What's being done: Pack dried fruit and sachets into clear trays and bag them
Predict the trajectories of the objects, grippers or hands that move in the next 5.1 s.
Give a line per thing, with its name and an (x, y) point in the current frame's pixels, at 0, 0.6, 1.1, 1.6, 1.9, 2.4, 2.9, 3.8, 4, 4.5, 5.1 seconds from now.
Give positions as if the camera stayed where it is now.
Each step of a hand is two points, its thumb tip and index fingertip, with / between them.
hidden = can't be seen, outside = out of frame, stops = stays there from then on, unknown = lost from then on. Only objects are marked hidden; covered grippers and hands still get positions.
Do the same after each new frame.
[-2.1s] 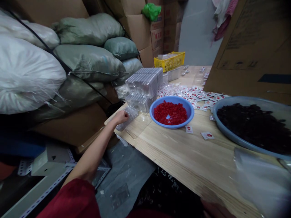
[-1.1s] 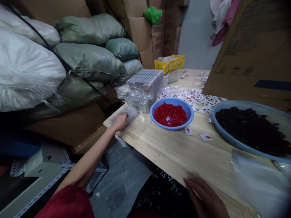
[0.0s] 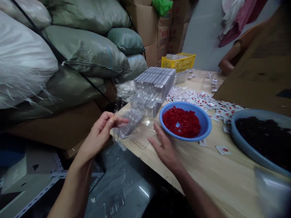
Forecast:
clear compartment tray: (141, 133) (230, 190) (242, 192) (247, 196) stops
red dried fruit piece: hidden hidden hidden hidden hidden (252, 168) (251, 187) stops
dark dried fruit piece: hidden hidden hidden hidden hidden outside (262, 194) stops
red dried fruit piece: hidden hidden hidden hidden hidden hidden hidden (196, 126) (256, 198) (247, 197) (247, 197)
dark dried fruit piece: hidden hidden hidden hidden hidden hidden hidden outside (264, 205) (258, 205) (258, 205)
right hand: (151, 138)/(155, 123) (266, 216)/(271, 202) outside/(277, 208) outside (287, 156)/(278, 150) outside (288, 208)/(274, 193) outside (273, 212)/(272, 213) outside/(290, 214) outside

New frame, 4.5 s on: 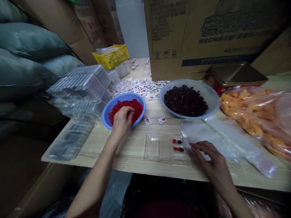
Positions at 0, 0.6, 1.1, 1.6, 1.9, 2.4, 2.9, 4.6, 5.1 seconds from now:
red dried fruit piece: hidden hidden (177, 149) (178, 157) stops
small white and red sachet: (148, 121) (148, 121) (148, 121) (148, 121) (149, 120) (165, 140) hidden (165, 143) (165, 143)
small white and red sachet: (162, 121) (162, 121) (162, 121) (162, 121) (162, 121) (172, 124) (173, 143) (167, 157) (167, 157)
left hand: (135, 114)/(137, 113) (136, 112)/(137, 112) (175, 149)/(178, 149) (164, 136)/(167, 134) (150, 124)/(152, 123) (163, 136)/(169, 138) (172, 144)/(172, 144) (159, 120)/(159, 109) unknown
right hand: (194, 151)/(189, 147) (196, 162)/(191, 158) (194, 161)/(190, 157) (185, 162)/(181, 157) (169, 128)/(165, 124) (170, 123)/(168, 123) (178, 147)/(175, 143) outside unknown

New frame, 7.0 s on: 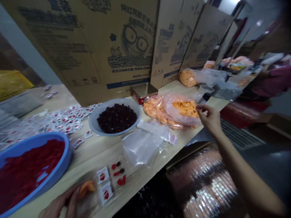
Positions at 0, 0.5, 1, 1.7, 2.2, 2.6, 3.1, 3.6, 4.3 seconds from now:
orange mango-shaped piece: hidden hidden (181, 121) (86, 203) (83, 206) stops
right hand: (194, 114)/(192, 112) (193, 108)/(197, 110) (183, 122)/(183, 121) (90, 200)/(88, 196) (89, 200)/(89, 205) (85, 188)/(74, 193) (90, 214)/(93, 203) outside outside

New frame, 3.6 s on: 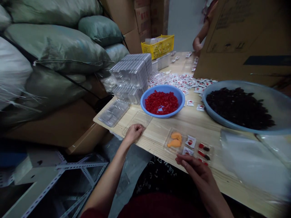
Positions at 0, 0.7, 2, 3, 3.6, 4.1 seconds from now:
clear compartment tray: (189, 147) (189, 147) (189, 147) (186, 146) (191, 175) (184, 170)
clear tray lid: (139, 124) (140, 127) (178, 141) (188, 145) (194, 176) (187, 170)
red dried fruit piece: (201, 146) (201, 146) (201, 146) (201, 146) (204, 164) (194, 158)
dark dried fruit piece: (206, 148) (206, 148) (206, 148) hidden hidden (199, 158)
red dried fruit piece: (201, 153) (201, 153) (201, 153) (201, 153) (199, 160) (197, 166)
dark dried fruit piece: (207, 157) (207, 157) hidden hidden hidden (203, 167)
red dried fruit piece: (199, 159) (199, 159) (199, 159) (199, 159) (201, 169) (202, 179)
red dried fruit piece: (204, 161) (204, 161) (204, 161) (204, 161) (205, 171) (206, 180)
small white and red sachet: (191, 142) (191, 142) (191, 142) (191, 142) (194, 164) (183, 160)
small white and red sachet: (187, 153) (187, 153) (187, 153) (187, 153) (196, 185) (187, 180)
orange mango-shaped piece: (176, 136) (176, 136) (176, 136) (176, 136) (175, 160) (166, 161)
orange mango-shaped piece: (174, 144) (174, 144) (174, 144) (174, 144) (179, 176) (173, 175)
left hand: (146, 128)/(143, 133) (141, 128)/(142, 129) (168, 142)/(165, 132) (174, 135)/(173, 128) (179, 170)/(174, 158) (176, 174)/(174, 166)
right hand: (184, 161)/(180, 157) (159, 147)/(154, 141) (190, 158)/(186, 144) (206, 145)/(204, 139) (213, 164)/(209, 156) (238, 169)/(234, 159)

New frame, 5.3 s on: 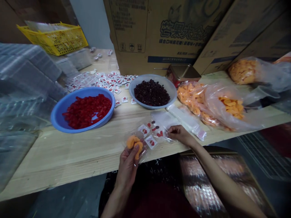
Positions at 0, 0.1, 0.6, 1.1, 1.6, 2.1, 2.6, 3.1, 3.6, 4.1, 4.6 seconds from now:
clear compartment tray: (146, 137) (148, 141) (156, 150) (153, 140) (155, 137) (157, 137) (157, 136) (159, 138) (170, 129) (174, 132) (177, 128)
clear tray lid: (146, 137) (148, 140) (156, 149) (153, 140) (155, 137) (157, 136) (157, 135) (159, 137) (170, 129) (174, 131) (177, 127)
red dried fruit piece: (149, 125) (152, 129) (160, 136) (156, 128) (158, 127) (160, 127) (160, 127) (166, 124) (172, 122) (177, 120) (179, 117)
dark dried fruit piece: (153, 122) (156, 126) (165, 133) (159, 125) (161, 123) (163, 124) (163, 123) (168, 121) (173, 120) hidden hidden
red dried fruit piece: (154, 129) (156, 133) (158, 133) (160, 133) (162, 131) (163, 130) (163, 130) hidden hidden hidden hidden
dark dried fruit piece: (157, 127) (159, 131) (162, 131) (164, 130) (166, 129) (168, 128) (167, 129) hidden hidden hidden hidden
red dried fruit piece: (158, 135) (161, 138) hidden hidden hidden (168, 135) hidden hidden hidden hidden hidden
red dried fruit piece: (161, 133) (163, 137) hidden hidden hidden (171, 134) hidden hidden hidden hidden hidden
small white and red sachet: (144, 130) (147, 134) (155, 142) (151, 134) (155, 132) (155, 131) (156, 132) (162, 130) (168, 127) (174, 125) (178, 122)
small white and red sachet: (151, 142) (154, 146) (162, 155) (158, 145) (161, 143) (162, 141) (163, 142) (169, 140) (176, 138) (182, 136) hidden
orange mango-shaped piece: (132, 141) (135, 144) (143, 150) (141, 143) (144, 140) (145, 140) (145, 140) (152, 137) (158, 135) hidden hidden
orange mango-shaped piece: (139, 149) (141, 151) (148, 159) (146, 150) (149, 147) (150, 146) (151, 146) (158, 144) hidden hidden hidden
clear plastic bag: (165, 124) (165, 124) (168, 126) (167, 125) (168, 125) (169, 127) (169, 127) (173, 125) (176, 122) (179, 125) (180, 124)
left hand: (139, 146)/(138, 141) (141, 148)/(141, 144) (148, 155)/(147, 149) (148, 147)/(146, 142) (150, 144)/(149, 140) (151, 142)/(150, 139) (151, 143)/(149, 139) (160, 142)/(159, 139) (166, 138)/(164, 134) (167, 145)/(167, 145) (164, 133)/(159, 136)
right hand: (167, 134)/(169, 136) (168, 132)/(170, 134) (171, 131)/(170, 133) (171, 136)/(169, 138) (165, 131)/(164, 133) (180, 136)/(179, 137) (170, 139)/(168, 136) (163, 123)/(161, 127) (163, 129)/(162, 133) (163, 140)/(162, 145) (164, 142)/(163, 133)

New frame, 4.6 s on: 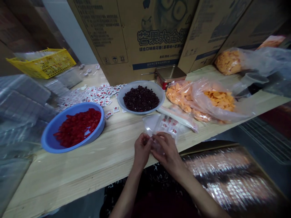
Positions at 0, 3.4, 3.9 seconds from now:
left hand: (154, 138)/(150, 141) outside outside

